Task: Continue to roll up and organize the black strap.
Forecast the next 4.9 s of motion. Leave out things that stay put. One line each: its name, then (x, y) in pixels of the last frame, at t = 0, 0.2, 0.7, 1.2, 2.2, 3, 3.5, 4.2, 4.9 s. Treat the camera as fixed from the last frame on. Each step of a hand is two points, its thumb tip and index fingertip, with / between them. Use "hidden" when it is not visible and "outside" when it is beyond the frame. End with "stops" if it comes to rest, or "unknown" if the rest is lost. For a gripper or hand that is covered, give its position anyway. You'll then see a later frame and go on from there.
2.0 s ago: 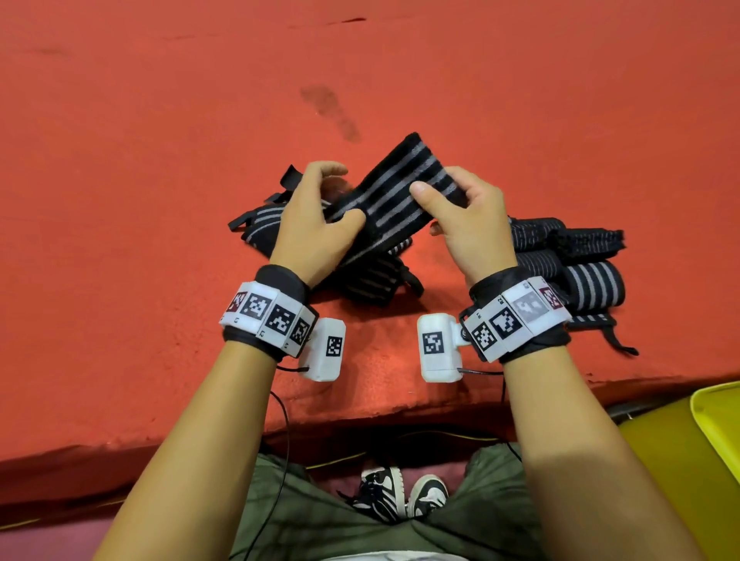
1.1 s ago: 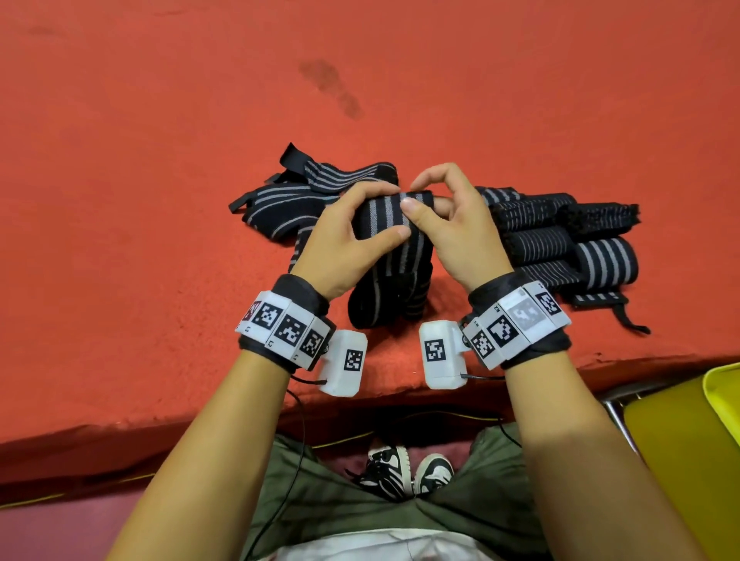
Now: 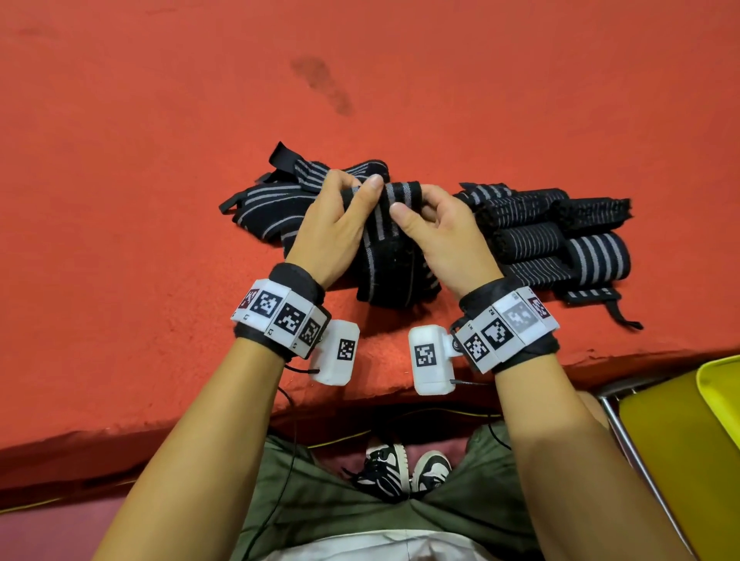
black strap with grey stripes: (391, 231) (395, 227) (388, 212) (381, 208) (384, 228) (386, 216) (381, 224) (381, 190) (377, 179)
left hand: (378, 176)/(366, 207) (392, 184)/(388, 203) (370, 158)/(374, 181) (353, 165)/(369, 169) (375, 172)/(356, 231) (376, 168)/(374, 186) (383, 205)/(371, 179) (391, 217)/(366, 182) (385, 225)/(356, 162)
right hand: (396, 208)/(395, 197) (403, 186)/(405, 189) (392, 185)/(395, 159) (380, 214)/(388, 158) (391, 193)/(390, 198) (407, 167)/(400, 203) (402, 164)/(408, 225) (405, 153)/(424, 172) (425, 141)/(438, 157)

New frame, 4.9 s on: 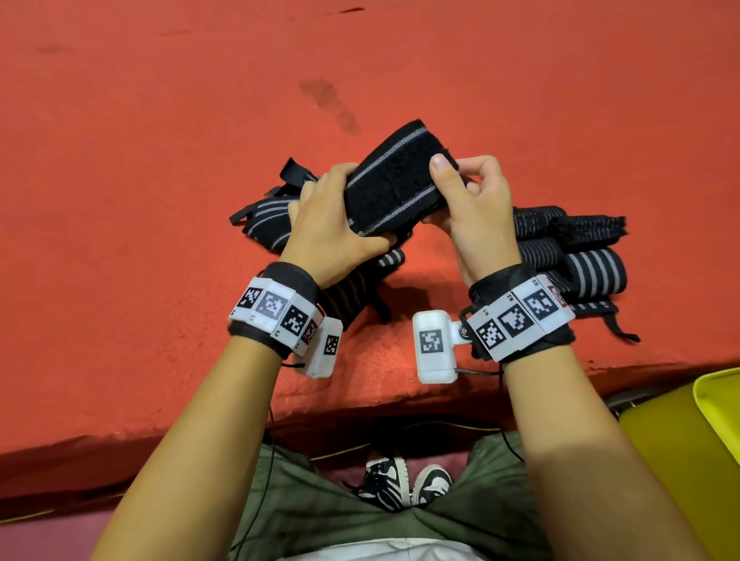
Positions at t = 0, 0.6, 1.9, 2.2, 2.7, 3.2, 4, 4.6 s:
black strap with grey stripes: (387, 194) (388, 189) (390, 252) (395, 262) (394, 257) (386, 246) (374, 240) (383, 232)
left hand: (395, 237)/(367, 178) (418, 228)/(370, 157) (384, 206)/(401, 217) (404, 244)/(389, 198) (380, 196)/(383, 227) (387, 198)/(383, 204) (375, 189)/(363, 191) (387, 186)/(367, 183)
right hand: (434, 160)/(445, 174) (426, 163)/(430, 170) (407, 200)/(390, 218) (423, 196)/(396, 227) (402, 229)/(403, 207) (410, 219)/(421, 208) (399, 222)/(391, 222) (403, 242)/(393, 254)

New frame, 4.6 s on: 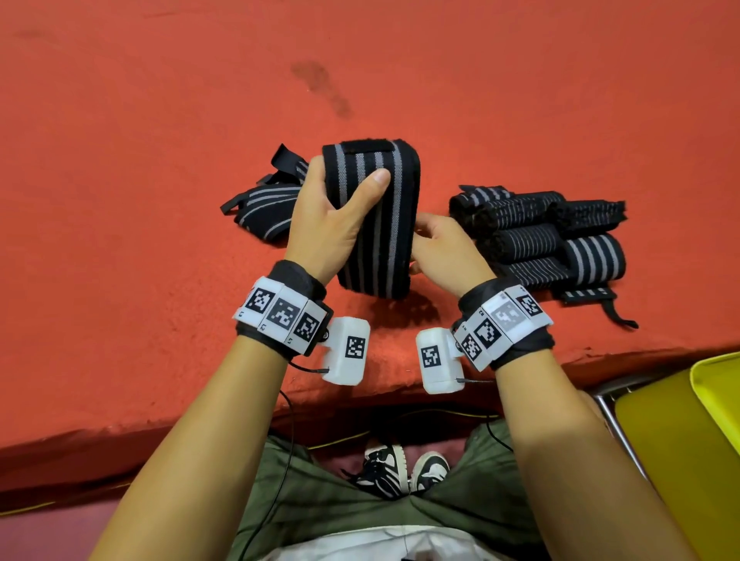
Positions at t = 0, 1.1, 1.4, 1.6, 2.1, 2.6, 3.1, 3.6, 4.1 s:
black strap with grey stripes: (377, 220) (380, 234) (388, 233) (385, 232) (391, 227) (396, 229) (397, 218) (402, 225) (396, 224)
left hand: (380, 171)/(359, 169) (378, 180)/(363, 192) (376, 175)/(366, 200) (379, 180)/(361, 172) (398, 193)/(373, 189) (400, 204)/(378, 183) (409, 228)/(383, 184) (396, 194)/(402, 207) (385, 189)/(382, 171)
right hand: (397, 230)/(388, 242) (394, 191)/(385, 176) (413, 203)/(399, 158) (409, 205)/(399, 166) (414, 175)/(396, 176) (422, 173)/(405, 182) (419, 177)/(415, 202) (411, 184)/(407, 190) (401, 200)/(409, 180)

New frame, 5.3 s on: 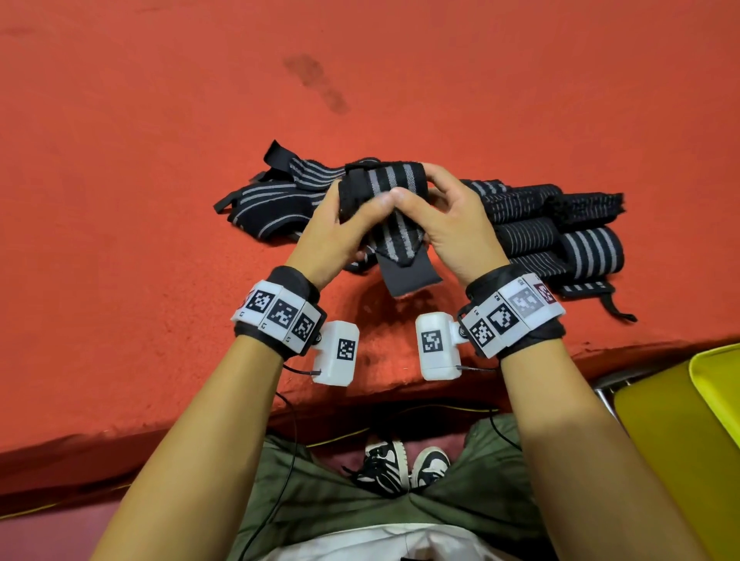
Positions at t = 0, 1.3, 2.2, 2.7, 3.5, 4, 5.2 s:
black strap with grey stripes: (390, 214) (442, 207) (455, 202) (509, 190) (526, 204) (480, 193) (529, 199)
black strap with grey stripes and end tab: (282, 200) (282, 200) (282, 200) (282, 200) (282, 200) (282, 200) (273, 175)
left hand: (389, 193)/(381, 188) (439, 214)/(430, 213) (467, 213)/(426, 201) (520, 201)/(503, 168) (535, 230)/(531, 202) (457, 204)/(456, 189) (354, 208)/(338, 163)
right hand: (395, 190)/(396, 175) (458, 194)/(461, 206) (480, 190)/(452, 209) (540, 209)/(534, 199) (550, 204)/(546, 196) (502, 186)/(486, 180) (356, 188)/(340, 173)

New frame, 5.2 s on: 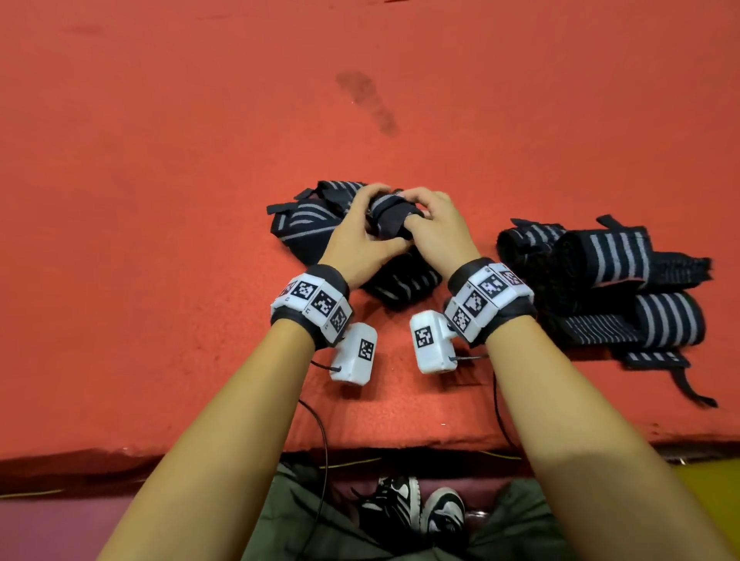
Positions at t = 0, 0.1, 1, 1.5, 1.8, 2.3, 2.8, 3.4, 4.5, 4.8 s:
black strap with grey stripes and end tab: (347, 226) (350, 229) (387, 257) (393, 269) (401, 272) (413, 267) (406, 268) (411, 267) (409, 283) (419, 292)
left hand: (406, 243)/(392, 194) (406, 253)/(405, 210) (399, 281)/(415, 256) (386, 268)/(392, 243) (405, 262)/(402, 239) (411, 263)/(412, 238) (399, 274)/(432, 250) (399, 261)/(412, 246) (410, 250)/(416, 258) (425, 281)/(413, 265)
right hand: (408, 221)/(393, 204) (410, 239)/(401, 217) (424, 270)/(444, 241) (433, 265)/(448, 265) (438, 267)/(450, 265) (456, 251)/(451, 241) (442, 249)/(424, 249) (440, 257)/(430, 257) (432, 274)/(426, 283) (466, 257)/(454, 277)

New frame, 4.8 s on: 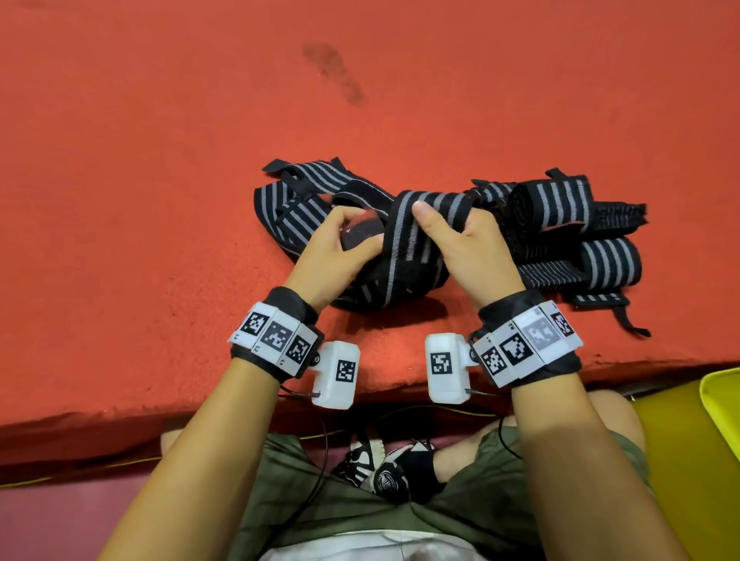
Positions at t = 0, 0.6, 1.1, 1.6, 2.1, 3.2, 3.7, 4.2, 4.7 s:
black strap with grey stripes and end tab: (382, 245) (387, 251) (394, 260) (394, 260) (391, 261) (397, 264) (397, 266) (380, 257) (381, 254)
left hand: (387, 234)/(375, 221) (372, 218)/(355, 198) (383, 239)/(370, 196) (381, 236)/(386, 215) (366, 230)/(364, 199) (378, 205)/(380, 233) (395, 209)/(398, 215) (369, 211)/(350, 196) (382, 216)/(375, 185)
right hand: (422, 206)/(413, 228) (390, 253)/(387, 246) (415, 213)/(406, 221) (402, 220)/(399, 210) (402, 221)/(400, 226) (401, 204)/(397, 214) (396, 209)/(407, 231) (387, 231)/(389, 238) (392, 221)/(395, 222)

